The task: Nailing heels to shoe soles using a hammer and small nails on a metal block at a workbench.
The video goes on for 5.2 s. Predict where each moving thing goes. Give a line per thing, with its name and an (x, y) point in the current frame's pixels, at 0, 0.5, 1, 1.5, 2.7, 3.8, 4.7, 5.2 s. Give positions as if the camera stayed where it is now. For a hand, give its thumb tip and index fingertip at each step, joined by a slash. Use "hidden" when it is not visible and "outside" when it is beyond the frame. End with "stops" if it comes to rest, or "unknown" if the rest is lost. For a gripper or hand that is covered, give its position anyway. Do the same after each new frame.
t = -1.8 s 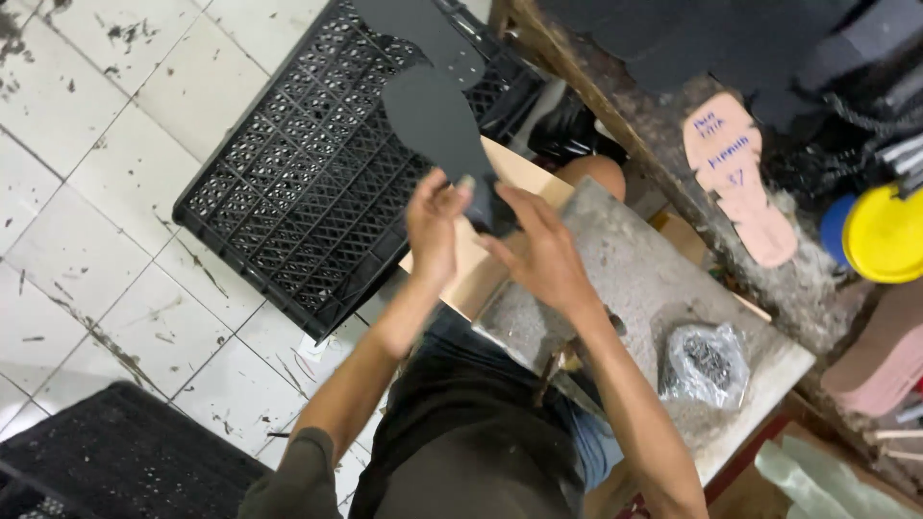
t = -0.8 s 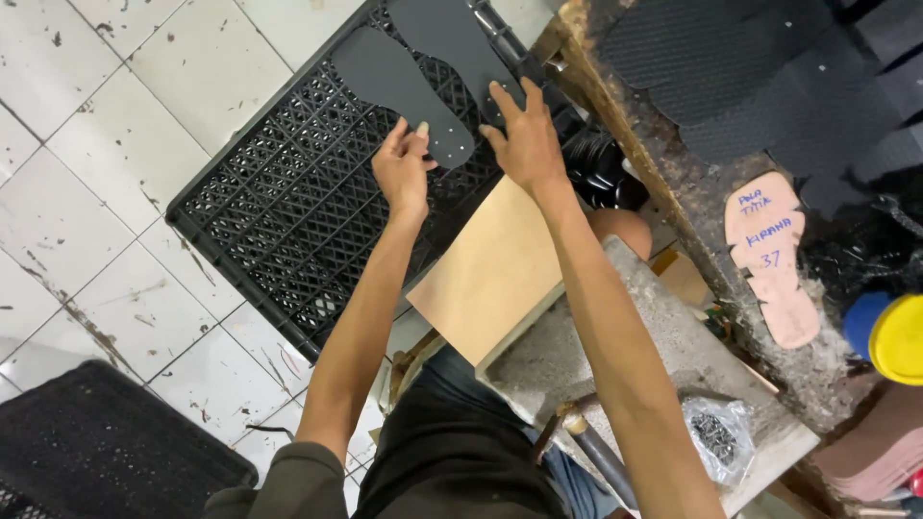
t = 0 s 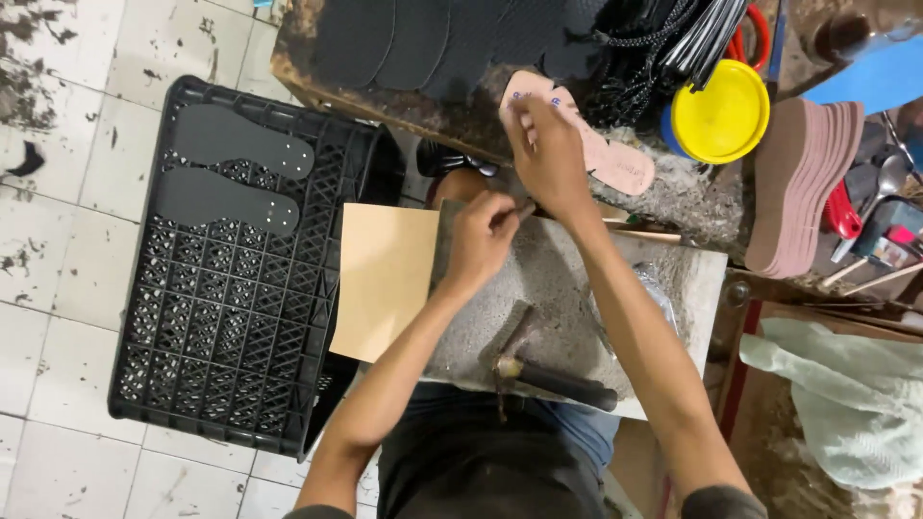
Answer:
black shoe sole with heel: hidden (533, 12) (506, 34) (538, 299) (584, 408) (512, 300) (513, 289) (509, 285)
small nail: hidden hidden hidden hidden hidden hidden (577, 348) (576, 287)
left hand: (521, 213)/(520, 208) (505, 201)/(484, 226) (500, 193)/(495, 191) (495, 219)/(523, 194) (587, 396)/(574, 361) (547, 322)/(562, 299) (587, 351)/(593, 341) (571, 288)/(572, 292)
right hand: (499, 115)/(504, 110) (480, 39)/(505, 26) (524, 25)/(523, 29) (556, 321)/(558, 304) (583, 394)/(604, 326) (628, 310)/(631, 310) (590, 344)/(585, 352) (546, 390)/(558, 364)

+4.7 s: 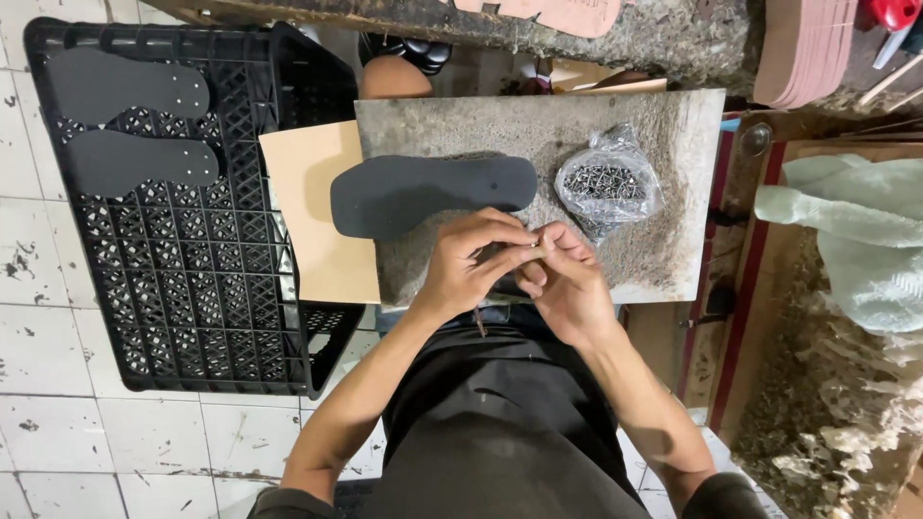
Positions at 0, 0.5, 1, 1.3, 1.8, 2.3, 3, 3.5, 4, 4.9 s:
hammer with black handle: (507, 280) (507, 281) (587, 273) (611, 234) (572, 214) (649, 281) (586, 268) (524, 245) (504, 291) (504, 291)
small nail: (537, 245) (528, 174) (532, 170) (531, 168) (525, 168) stops
left hand: (534, 247)/(538, 234) (514, 175)/(516, 180) (517, 172)/(519, 176) (510, 168)/(515, 172) (509, 172)/(511, 175) (493, 214)/(489, 153) (495, 214)/(489, 160) (493, 214)/(497, 156) (485, 199)/(512, 176) (575, 243)/(571, 217)
right hand: (549, 238)/(545, 248) (511, 298)/(521, 267) (555, 307)/(580, 277) (572, 261)/(587, 260) (559, 254)/(572, 217) (565, 257)/(569, 243) (550, 265)/(558, 232) (543, 286)/(571, 268) (590, 206)/(593, 196) (598, 197)/(593, 225)

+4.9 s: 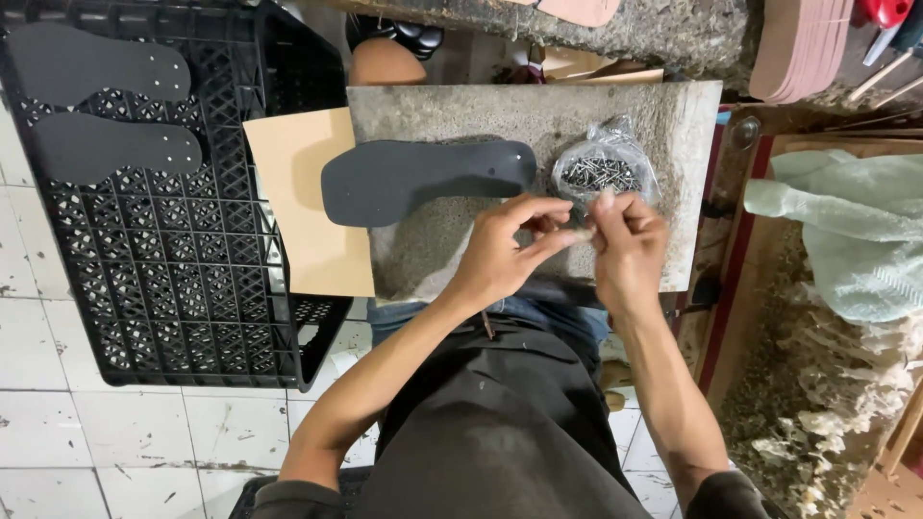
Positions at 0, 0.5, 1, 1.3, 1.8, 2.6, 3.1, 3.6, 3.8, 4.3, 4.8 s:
hammer with black handle: (528, 288) (528, 288) (527, 291) (590, 276) (577, 241) (602, 248) (660, 321) (561, 225) (617, 284) (547, 243) (512, 283)
small nail: (594, 225) (549, 244) (525, 184) (527, 183) (516, 184) stops
left hand: (577, 237)/(573, 211) (541, 242)/(544, 237) (526, 178)/(524, 181) (529, 182)/(525, 184) (519, 189)/(509, 198) (505, 211)/(504, 164) (487, 204)/(493, 145) (483, 202)/(491, 141) (483, 203)/(488, 143) (486, 201)/(493, 143) (488, 190)/(512, 180)
right hand: (599, 190)/(594, 219) (564, 227)/(545, 247) (537, 308)/(545, 280) (569, 300)/(586, 283) (568, 272)/(571, 247) (588, 277)/(572, 293) (553, 263)/(560, 234) (549, 249)/(566, 232) (573, 272)/(571, 267) (545, 269)/(551, 254) (582, 210)/(589, 200)

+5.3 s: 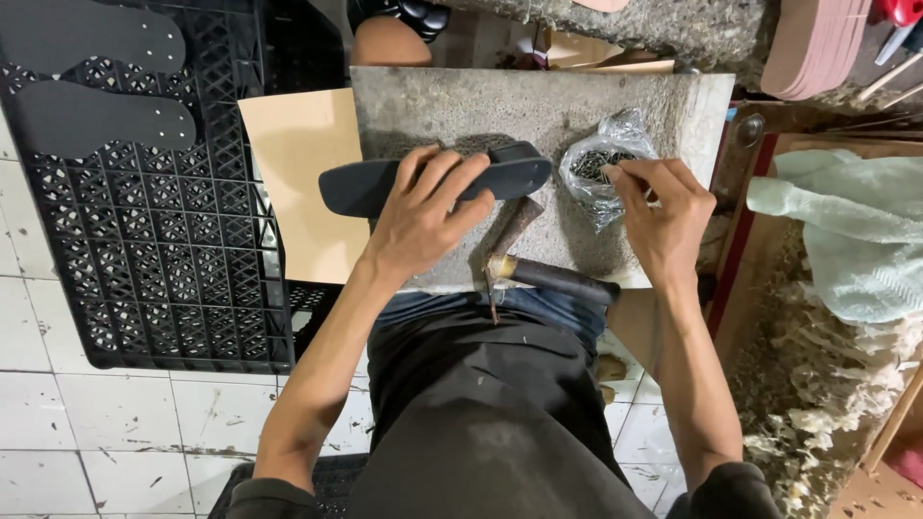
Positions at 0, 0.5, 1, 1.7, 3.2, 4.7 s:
black shoe sole with heel: (434, 180) (445, 166) (445, 166) (442, 168) (433, 182) (439, 161)
hammer with black handle: (526, 271) (526, 271) (526, 271) (576, 273) (556, 213) (505, 281)
small nail: (607, 172) (554, 229) (533, 214) (517, 153) hidden hidden
left hand: (470, 185)/(487, 197) (549, 248)/(552, 224) (527, 214)/(529, 207) (518, 152)/(510, 155) (474, 200)/(477, 144) (482, 175)/(508, 150)
right hand: (612, 170)/(616, 170) (566, 211)/(568, 223) (554, 215)/(541, 228) (567, 296)/(585, 271) (572, 245)/(583, 217) (538, 268)/(548, 253)

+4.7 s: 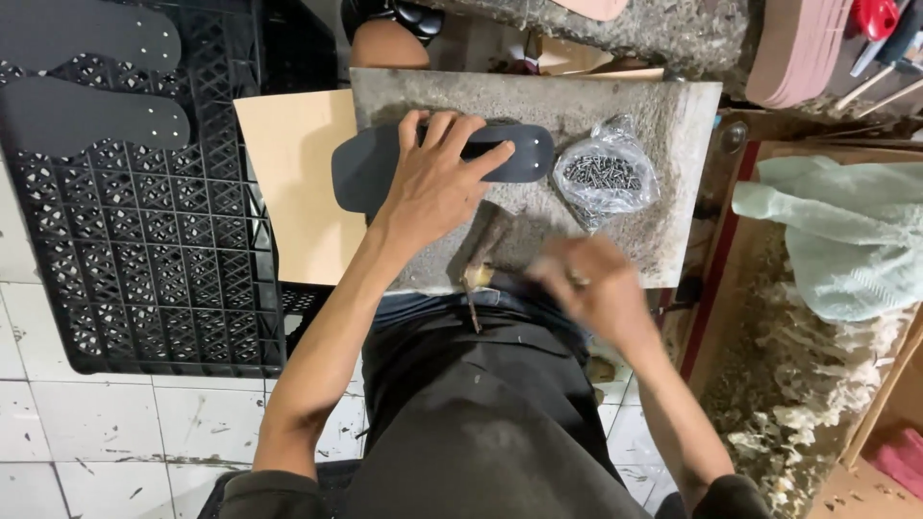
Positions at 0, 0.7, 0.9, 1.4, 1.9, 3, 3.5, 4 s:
hammer with black handle: (505, 278) (505, 278) (505, 278) (506, 280) (578, 239) (642, 257) (663, 301) (550, 208)
small nail: hidden (604, 206) (547, 233) (510, 169) (511, 168) (501, 169) (501, 169) hidden
left hand: (481, 176)/(508, 152) (550, 223)/(552, 201) (545, 243)/(545, 228) (512, 167)/(507, 168) (509, 169)/(507, 173) (491, 194)/(489, 132) (472, 187)/(475, 132) (467, 191)/(476, 135)
right hand: (537, 268)/(547, 253) (606, 200)/(596, 211) (553, 231)/(549, 242) (520, 297)/(528, 274) (561, 271)/(567, 254) (604, 299)/(603, 256) (599, 292)/(584, 270) (539, 248)/(549, 224)

